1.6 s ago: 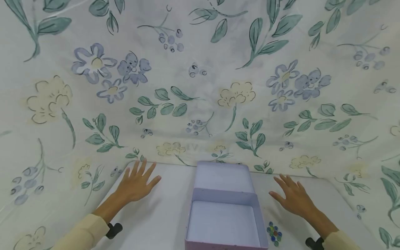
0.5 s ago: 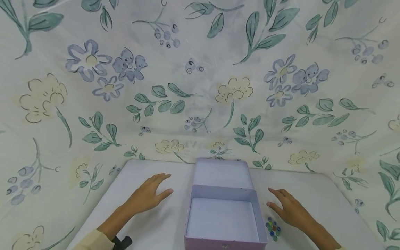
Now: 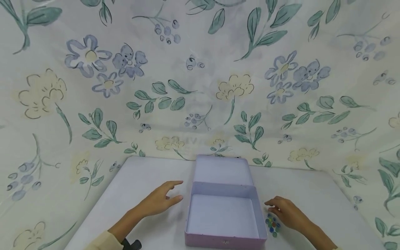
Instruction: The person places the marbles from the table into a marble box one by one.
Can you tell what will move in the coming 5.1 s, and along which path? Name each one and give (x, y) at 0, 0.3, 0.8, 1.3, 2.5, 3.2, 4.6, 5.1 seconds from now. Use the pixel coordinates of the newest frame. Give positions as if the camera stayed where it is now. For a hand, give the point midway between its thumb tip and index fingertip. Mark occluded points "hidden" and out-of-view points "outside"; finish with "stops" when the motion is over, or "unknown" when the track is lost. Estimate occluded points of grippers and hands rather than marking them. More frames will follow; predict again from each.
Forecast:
blue glass marble: (269, 216) (269, 216) (268, 217) (267, 215) (249, 185) (220, 189) (208, 207) (207, 208)
left hand: (174, 187) (179, 191) (182, 194) (182, 196) unknown
right hand: (256, 206) (256, 213) (255, 217) (256, 213) (240, 184) (211, 191) (198, 207) (198, 208)

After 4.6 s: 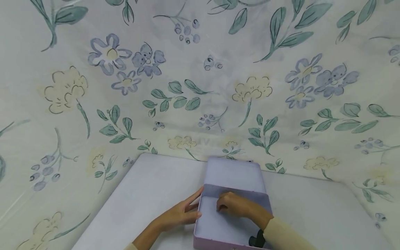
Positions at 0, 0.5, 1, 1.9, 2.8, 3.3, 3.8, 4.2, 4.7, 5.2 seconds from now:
blue glass marble: (219, 210) (218, 211) (219, 212) (231, 210) stops
blue glass marble: (286, 230) (286, 230) (286, 230) (286, 230) (286, 230) (286, 230) (286, 230) (287, 228) (286, 218) (273, 203)
right hand: (208, 209) (208, 210) (206, 208) (242, 186) (274, 219) (275, 230) (273, 229) (274, 227) (273, 217) (262, 203)

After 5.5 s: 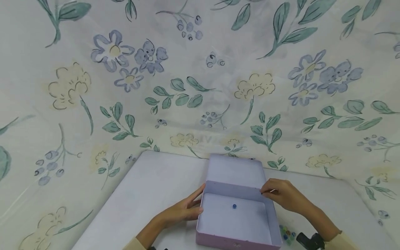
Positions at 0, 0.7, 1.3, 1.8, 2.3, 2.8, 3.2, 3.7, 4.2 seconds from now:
blue glass marble: (262, 193) (231, 190) (221, 196) (218, 198) (218, 202) (219, 202) (220, 202) (231, 205) (231, 205)
right hand: (251, 194) (221, 191) (210, 195) (207, 197) (207, 202) (207, 203) (207, 204) (208, 198) (219, 195)

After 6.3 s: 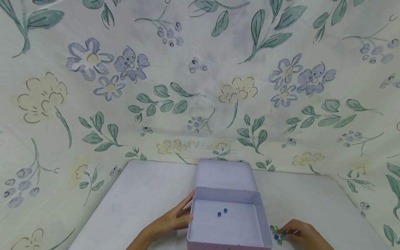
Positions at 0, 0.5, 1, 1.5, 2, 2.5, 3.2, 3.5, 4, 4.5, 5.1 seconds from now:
blue glass marble: (284, 234) (283, 233) (285, 225) (263, 210) (243, 203) (226, 196) (218, 202) (215, 204) (215, 208) (217, 209) (218, 210)
right hand: (271, 233) (272, 233) (273, 224) (252, 209) (233, 203) (216, 197) (207, 201) (205, 204) (205, 207) (206, 208) (207, 210)

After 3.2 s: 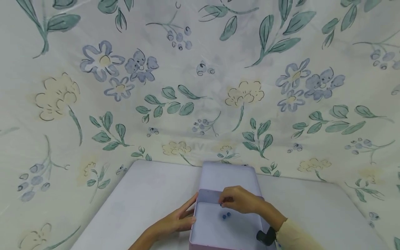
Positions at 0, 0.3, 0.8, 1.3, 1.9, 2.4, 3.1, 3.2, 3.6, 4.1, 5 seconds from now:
blue glass marble: (222, 205) (219, 207) (219, 211) (220, 212) stops
right hand: (210, 204) (208, 206) (208, 210) (210, 211) (210, 213) (211, 214) (209, 210) (209, 208) (212, 202) (239, 201) (269, 218)

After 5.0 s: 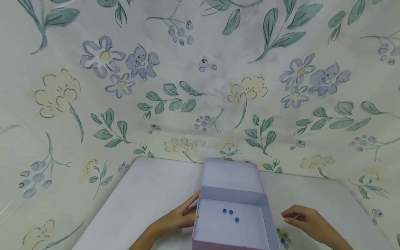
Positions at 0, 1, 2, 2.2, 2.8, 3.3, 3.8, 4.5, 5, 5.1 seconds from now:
green glass marble: (282, 231) (282, 231) (281, 230) (281, 230) (284, 229) (287, 227) (282, 216) (261, 207) (242, 201) (241, 200)
right hand: (272, 215) (272, 231) (269, 231) (269, 231) (272, 231) (274, 226) (270, 215) (249, 205) (231, 200) (229, 199)

